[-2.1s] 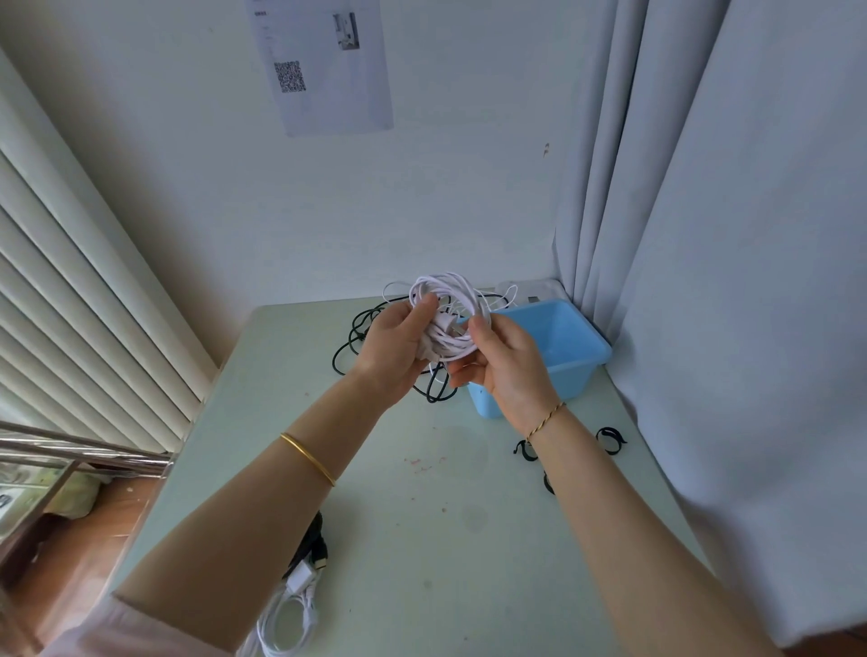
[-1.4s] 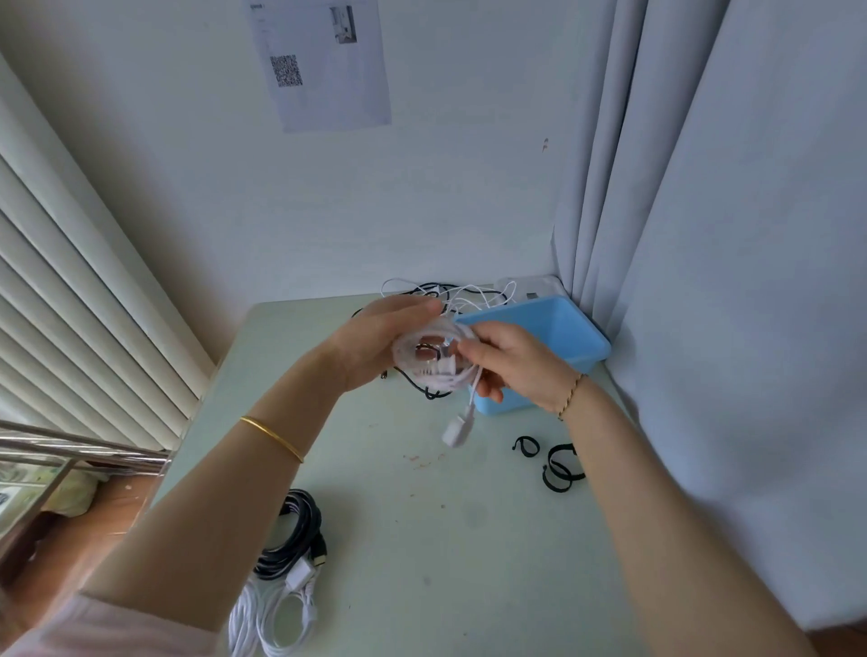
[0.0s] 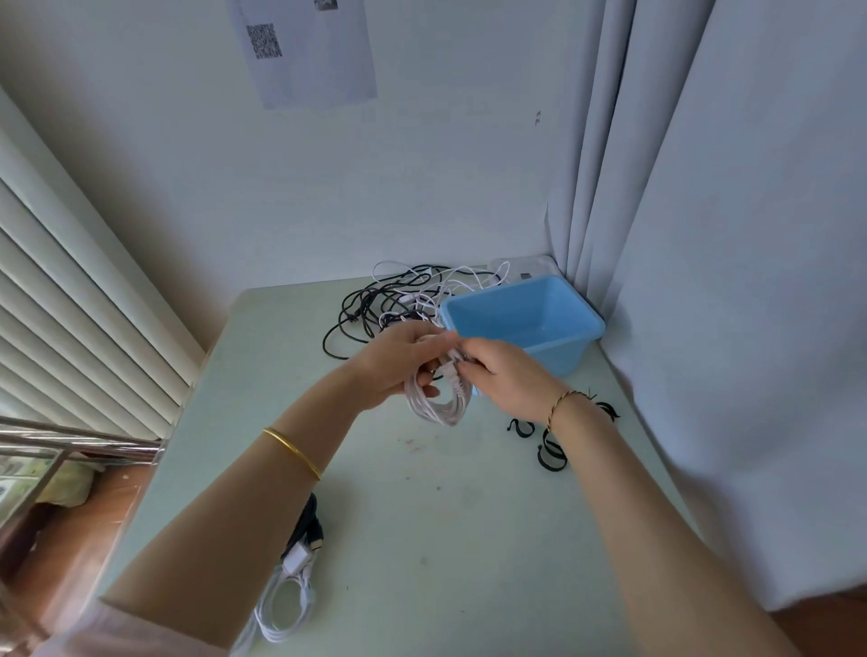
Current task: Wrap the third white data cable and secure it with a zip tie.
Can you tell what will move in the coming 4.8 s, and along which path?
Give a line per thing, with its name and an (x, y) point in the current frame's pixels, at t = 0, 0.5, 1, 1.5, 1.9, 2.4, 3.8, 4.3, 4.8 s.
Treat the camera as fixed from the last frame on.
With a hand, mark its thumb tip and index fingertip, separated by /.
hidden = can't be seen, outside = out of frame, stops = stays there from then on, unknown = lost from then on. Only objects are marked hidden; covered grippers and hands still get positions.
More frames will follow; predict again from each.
white data cable: (438, 387) (454, 394) (448, 393) (442, 391) (442, 383) (445, 370) (450, 349) stops
black cable tie: (522, 428) (522, 428) (498, 403) (474, 355) (463, 364) (465, 360) (480, 333) (484, 323) (473, 325)
left hand: (457, 336)/(461, 351) (460, 354)/(466, 360) (450, 356)/(459, 364) (442, 348)/(450, 356) (447, 334)/(452, 341) (451, 317)/(460, 326) (451, 307)/(454, 318) (448, 304)/(461, 307) (446, 308)/(457, 309)
right hand: (453, 357)/(447, 364) (552, 410)/(544, 416) (504, 412)/(510, 418) (476, 366)/(473, 365) (461, 372)/(469, 357) (453, 363)/(468, 352) (454, 349)/(473, 318) (471, 341)/(482, 331) (469, 325)/(477, 323)

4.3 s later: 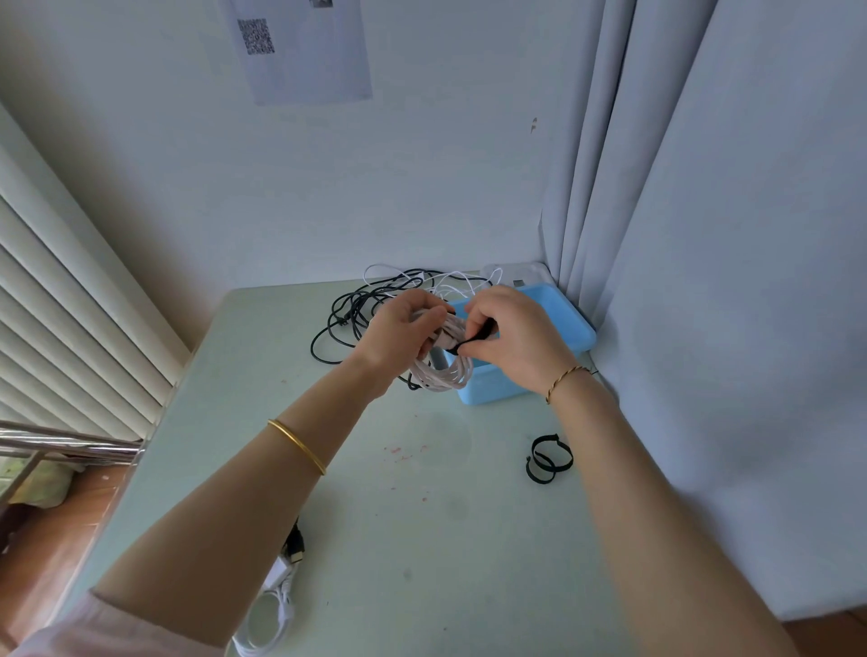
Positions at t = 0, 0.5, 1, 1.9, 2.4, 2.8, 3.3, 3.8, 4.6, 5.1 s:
white data cable: (442, 358) (437, 360) (437, 359) (441, 352) (434, 341) (428, 336) (438, 331) (436, 334) (423, 360) (317, 458)
black cable tie: (473, 337) (462, 338) (460, 332) (461, 340) (461, 325) (455, 321) (459, 315) (457, 322) (434, 347) (324, 442)
left hand: (438, 313)/(450, 317) (436, 317)/(447, 318) (440, 313)/(447, 316) (463, 327)/(450, 312) (446, 337)/(445, 305) (445, 333)/(446, 301) (446, 326)/(448, 295) (447, 322)/(446, 289) (427, 353)/(425, 326) (313, 439)/(320, 426)
right hand: (460, 351)/(471, 342) (459, 335)/(467, 333) (461, 319)/(454, 313) (472, 313)/(462, 317) (473, 310)/(460, 308) (467, 308)/(455, 305) (466, 303)/(469, 280) (462, 299)/(463, 330) (457, 315)/(432, 342) (329, 445)/(325, 444)

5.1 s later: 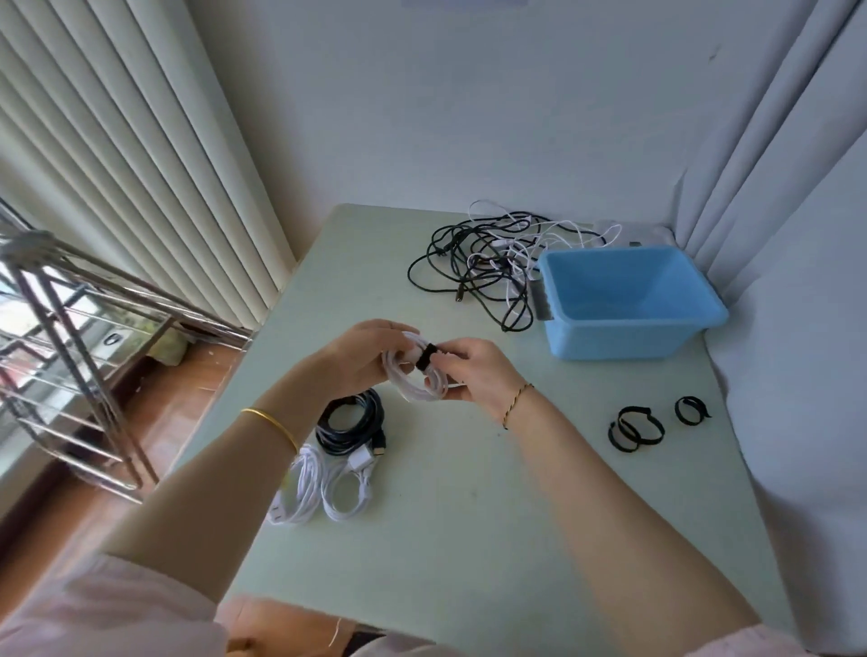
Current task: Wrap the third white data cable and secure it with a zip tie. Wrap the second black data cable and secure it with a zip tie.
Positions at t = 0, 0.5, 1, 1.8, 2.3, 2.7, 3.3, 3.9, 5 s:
white data cable: (416, 370) (337, 416) (344, 416) stops
black cable tie: (425, 356) (344, 397) stops
black data cable: (467, 264) (467, 264) (443, 247) (459, 239) (476, 283) (497, 293) (566, 330) (553, 285) (564, 231)
left hand: (416, 352)/(422, 342) (326, 396)/(324, 403) (381, 328)/(380, 323) (423, 269)/(420, 280) (423, 292)/(444, 269) (482, 254)/(503, 286) (585, 277)/(607, 302) (567, 194)/(583, 170) (601, 138)/(665, 155)
right hand: (429, 360)/(424, 359) (351, 397)/(342, 408) (485, 322)/(486, 302) (551, 188)/(529, 174) (552, 224)/(531, 223) (621, 229)/(606, 212) (611, 249)/(579, 244) (563, 329)/(565, 341) (571, 250)/(544, 266)

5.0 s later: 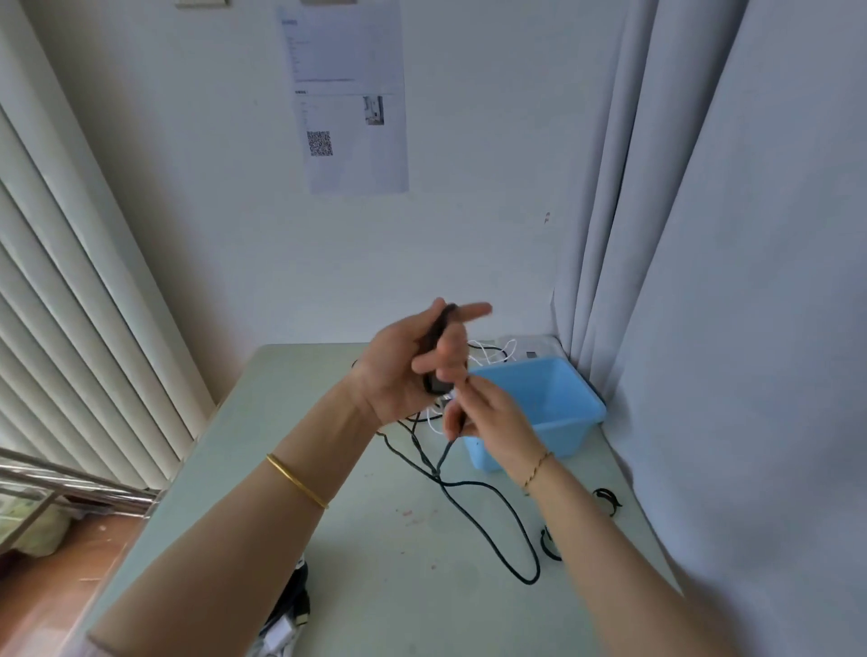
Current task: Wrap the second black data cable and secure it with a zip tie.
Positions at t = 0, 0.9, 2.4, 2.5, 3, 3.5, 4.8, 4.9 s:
black data cable: (439, 373) (437, 383) (459, 419) (449, 412) (410, 392) (456, 380) (424, 372) (427, 372)
left hand: (453, 304)/(498, 312) (454, 348)/(476, 413) (472, 391)/(447, 431) (459, 394)/(444, 414) (342, 267)/(369, 281) (418, 313)/(434, 348) (421, 315)/(450, 340) (426, 319)/(455, 341)
right hand: (456, 381)/(438, 396) (481, 349)/(458, 340) (493, 379)/(487, 379) (482, 374)/(479, 360) (504, 524)/(504, 549) (519, 378)/(501, 368) (465, 371)/(456, 375) (457, 379)/(446, 386)

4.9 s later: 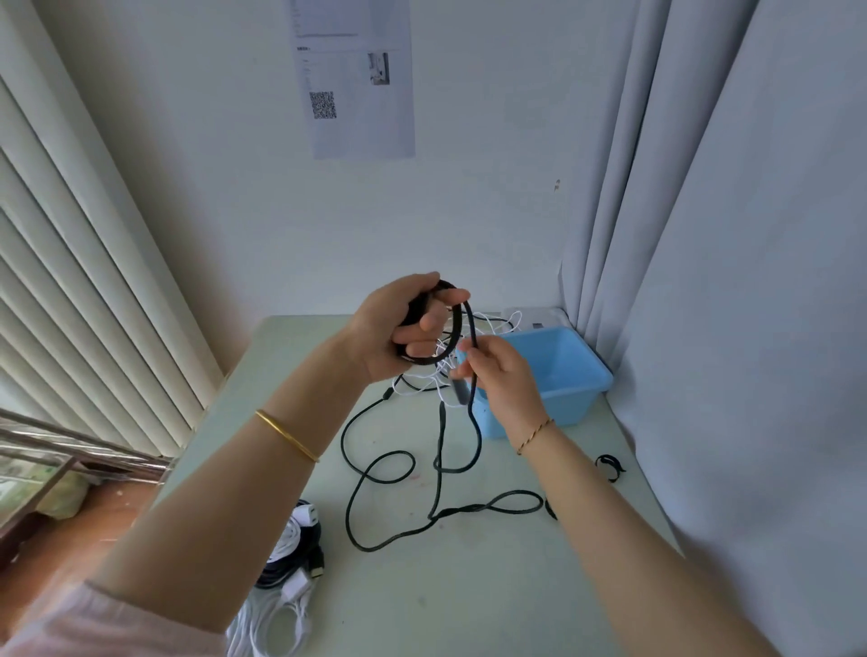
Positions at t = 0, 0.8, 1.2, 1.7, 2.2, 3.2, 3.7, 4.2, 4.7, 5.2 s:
black data cable: (438, 336) (425, 321) (467, 373) (411, 296) (376, 296) (428, 309) (430, 358) (409, 333) (428, 351) (399, 363)
left hand: (437, 282)/(466, 303) (443, 319)/(438, 330) (489, 352)/(498, 387) (389, 249)/(424, 255) (390, 275)/(398, 274) (445, 288)/(467, 284) (457, 387)/(426, 379) (356, 316)/(348, 341) (369, 308)/(362, 328) (429, 347)/(418, 375)
right hand: (467, 344)/(456, 350) (479, 376)/(473, 381) (505, 323)/(500, 332) (512, 349)/(464, 383) (474, 356)/(494, 389) (439, 408)/(435, 409) (512, 398)/(501, 395) (514, 390)/(496, 385) (513, 466)/(516, 440) (459, 356)/(456, 335)

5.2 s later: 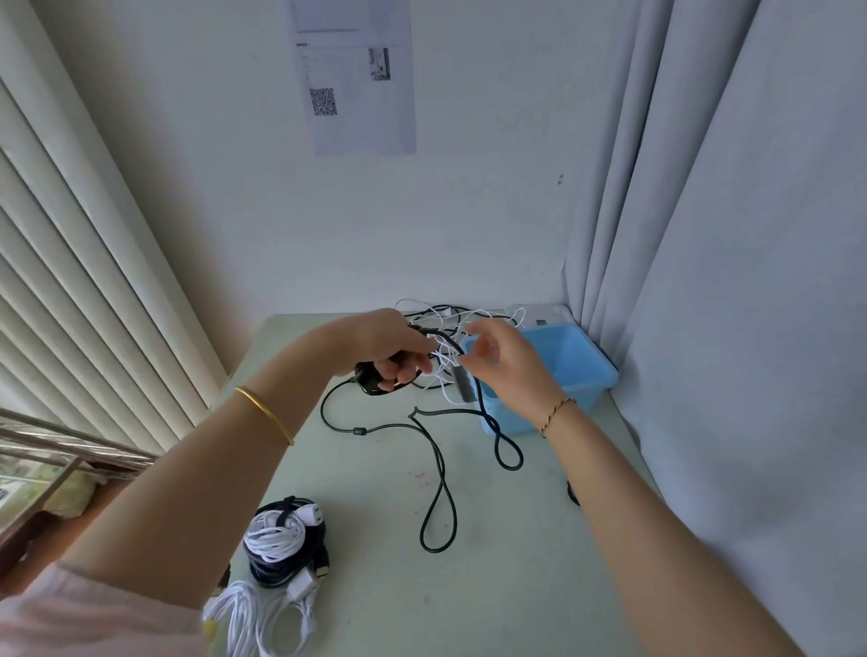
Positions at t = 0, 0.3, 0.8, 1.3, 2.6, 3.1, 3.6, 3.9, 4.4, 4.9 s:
black data cable: (402, 362) (435, 343) (415, 291) (402, 296) (417, 299) (452, 380) (415, 267) (404, 298) (444, 370) (483, 322)
left hand: (433, 346)/(422, 374) (449, 292)/(453, 315) (423, 258)/(423, 266) (432, 304)/(419, 300) (438, 284)/(457, 300) (491, 360)/(483, 400) (392, 217)/(434, 233) (421, 270)/(440, 308) (482, 322)/(475, 379) (481, 260)/(540, 314)
right hand: (463, 355)/(460, 333) (468, 343)/(458, 358) (471, 419)/(452, 413) (520, 377)/(493, 379) (480, 401)/(467, 406) (529, 321)/(501, 318) (472, 412)/(463, 422) (458, 392)/(460, 409) (549, 301)/(537, 304) (531, 301)/(538, 334)

